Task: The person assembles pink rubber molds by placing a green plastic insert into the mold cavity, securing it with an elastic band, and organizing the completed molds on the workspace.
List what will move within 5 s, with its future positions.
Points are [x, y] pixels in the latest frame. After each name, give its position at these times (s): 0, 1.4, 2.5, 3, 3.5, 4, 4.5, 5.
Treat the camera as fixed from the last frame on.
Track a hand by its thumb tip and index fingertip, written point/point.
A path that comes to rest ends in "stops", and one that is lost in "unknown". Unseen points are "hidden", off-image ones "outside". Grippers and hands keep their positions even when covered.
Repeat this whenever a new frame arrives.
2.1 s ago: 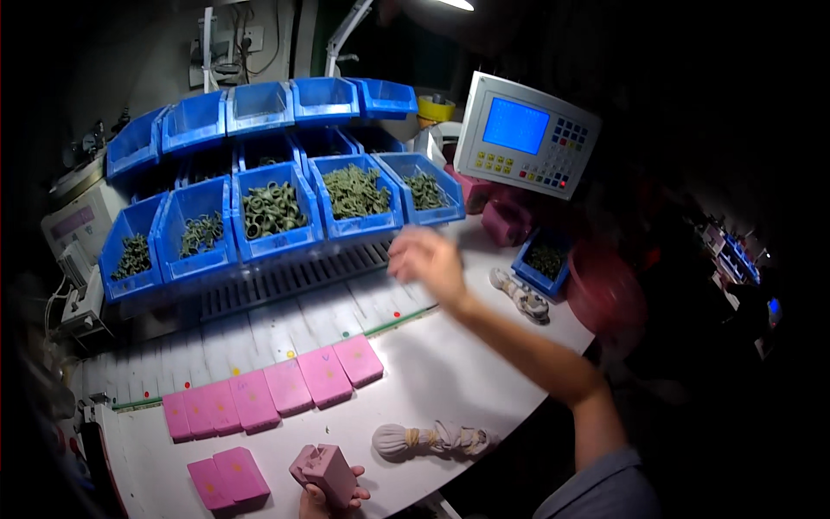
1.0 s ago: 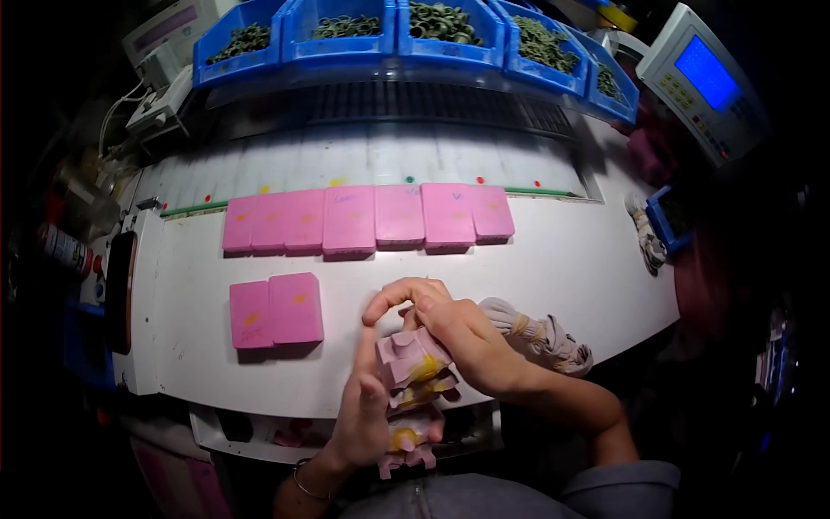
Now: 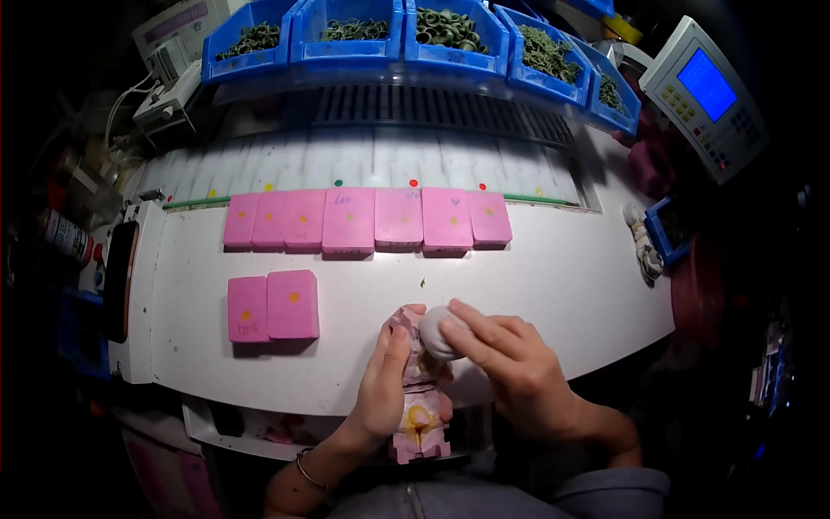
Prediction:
pale pink rubber mold: [419, 389] [400, 330] [328, 336] [169, 152] [169, 142] hidden hidden hidden
pink rubber mold: [293, 305] [293, 305] [293, 305] [293, 305] [323, 303] [366, 332] [366, 353] [381, 373]
tied cloth powder pouch: [467, 344] [434, 384] [503, 343] stops
green wax ring with stem: hidden hidden hidden hidden hidden [364, 321] [362, 334] [376, 355]
left hand: [391, 325]/[420, 312] [395, 309]/[417, 304] [336, 319]/[354, 296] [175, 151]/[167, 149] [289, 222]/[273, 201] [339, 313]/[383, 317] [318, 296]/[389, 318] [346, 311]/[391, 344]
right hand: [483, 370]/[452, 322] [457, 410]/[421, 386] [370, 357]/[372, 292] [331, 354]/[315, 280] [329, 342]/[334, 250] [357, 371]/[376, 313] [391, 441]/[363, 429] [383, 331]/[399, 326]

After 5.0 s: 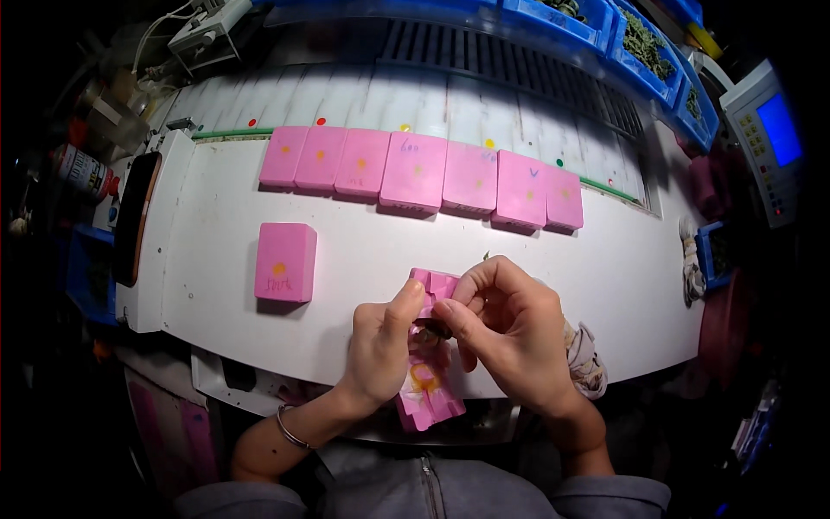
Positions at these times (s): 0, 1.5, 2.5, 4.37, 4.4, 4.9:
pink rubber mold: [429, 353] [437, 415] [450, 408] [471, 378] [470, 376] [468, 371]
tied cloth powder pouch: [580, 353] [580, 353] [580, 353] [500, 324] [505, 316] [483, 340]
green wax ring with stem: [428, 332] [449, 392] [491, 351] hidden hidden hidden
left hand: [403, 278]/[443, 320] [459, 391]/[451, 380] [463, 376]/[465, 368] [434, 274]/[476, 285] [435, 278]/[478, 291] [433, 271]/[472, 273]
right hand: [442, 306]/[461, 304] [490, 393]/[483, 374] [505, 375]/[514, 361] [525, 356]/[502, 307] [528, 356]/[508, 305] [497, 376]/[475, 347]

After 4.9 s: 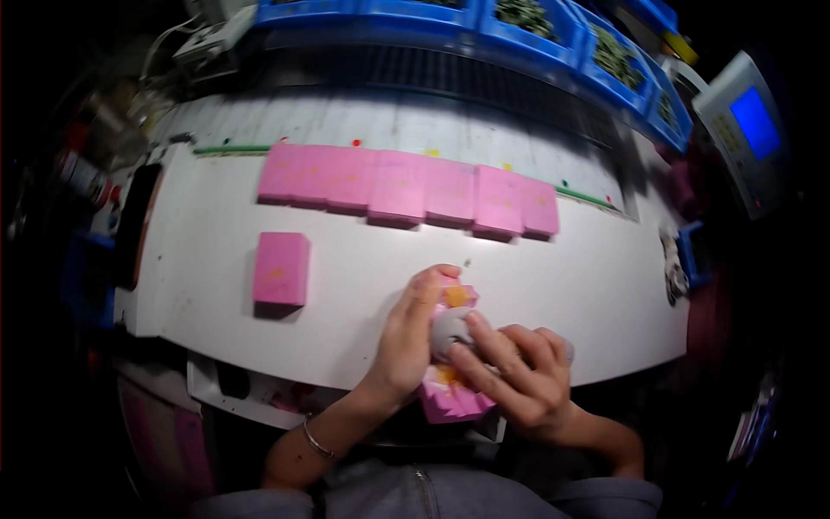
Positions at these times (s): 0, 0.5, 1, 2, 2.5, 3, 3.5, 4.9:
pink rubber mold: [454, 363] [447, 303] [435, 318] [357, 305] [201, 92] [199, 87] hidden hidden
pink rubber mold with red writing: [281, 269] [281, 269] [281, 269] [281, 269] [281, 269] [281, 269] [392, 320] [439, 356]
tied cloth powder pouch: [469, 341] [470, 351] [469, 359] [553, 321] stops
left hand: [419, 274]/[456, 277] [421, 285]/[402, 244] [443, 296]/[425, 264] [374, 296]/[394, 244] [208, 103]/[191, 97] [303, 261]/[262, 216] [400, 310]/[408, 296] [411, 304]/[429, 346]
right hand: [484, 373]/[460, 343] [524, 374]/[497, 318] [511, 391]/[465, 344] [421, 317]/[431, 244] [414, 307]/[401, 292] [407, 307]/[397, 277] [393, 348]/[413, 277] [443, 340]/[463, 299]

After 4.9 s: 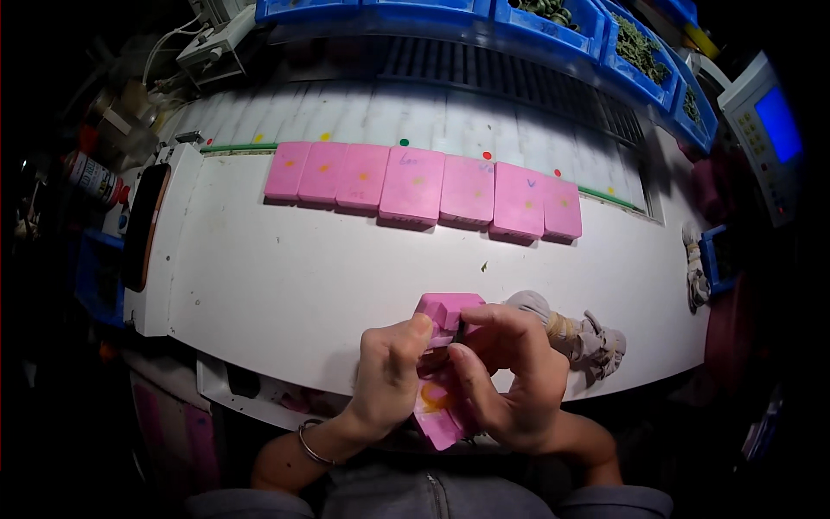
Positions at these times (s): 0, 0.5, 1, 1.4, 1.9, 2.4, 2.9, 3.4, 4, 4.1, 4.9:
pink rubber mold with red writing: [445, 367] [457, 360] [412, 350] [440, 417] [433, 415] [428, 414] [430, 412] [430, 409] [420, 402] [416, 395] [423, 351]
green wax ring with stem: [455, 337] [469, 333] [493, 368] [485, 408] [480, 409] [474, 406] [455, 406] [449, 401] [441, 390] [436, 379] hidden
left hand: [417, 311]/[437, 353] [437, 305]/[453, 354] [375, 293]/[432, 313] [488, 423]/[490, 386] [476, 419]/[489, 381] [483, 421]/[475, 384] [467, 417]/[477, 379] [470, 411]/[468, 387] [437, 393]/[454, 378] [434, 381]/[444, 366] [398, 282]/[430, 296]
right hand: [450, 350]/[472, 308] [461, 338]/[486, 323] [488, 397]/[502, 387] [487, 437]/[510, 424] [488, 441]/[508, 421] [485, 436]/[513, 412] [490, 428]/[497, 404] [482, 409]/[494, 392] [481, 408]/[478, 420] [475, 419]/[476, 411] [608, 181]/[596, 160]

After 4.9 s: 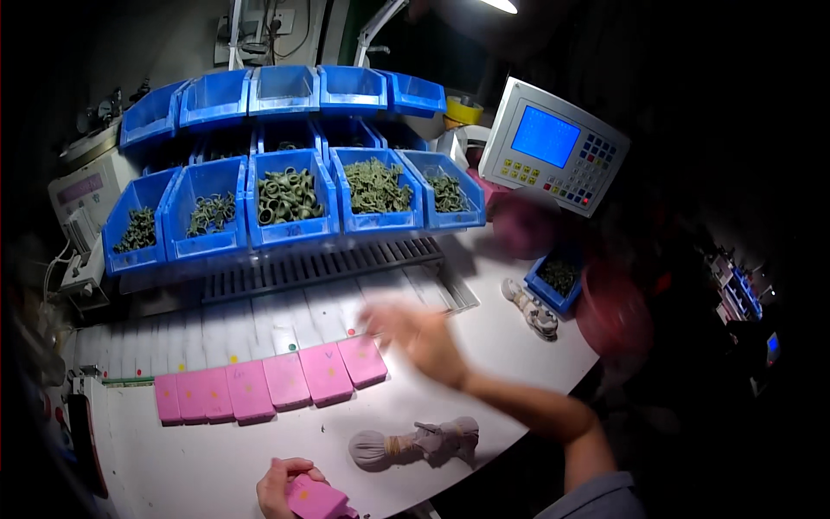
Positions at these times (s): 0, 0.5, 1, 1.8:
pink rubber mold with red writing: [318, 500] outside [336, 501] [343, 502]
tied cloth powder pouch: [414, 445] [414, 445] [415, 450] [352, 466]
left hand: [273, 461]/[304, 461] [344, 513]/[303, 447] [288, 458]/[317, 443] [287, 461]/[317, 447]
right hand: [377, 329]/[362, 318] [318, 457]/[319, 476] [408, 464]/[377, 434] [380, 488]/[337, 463]

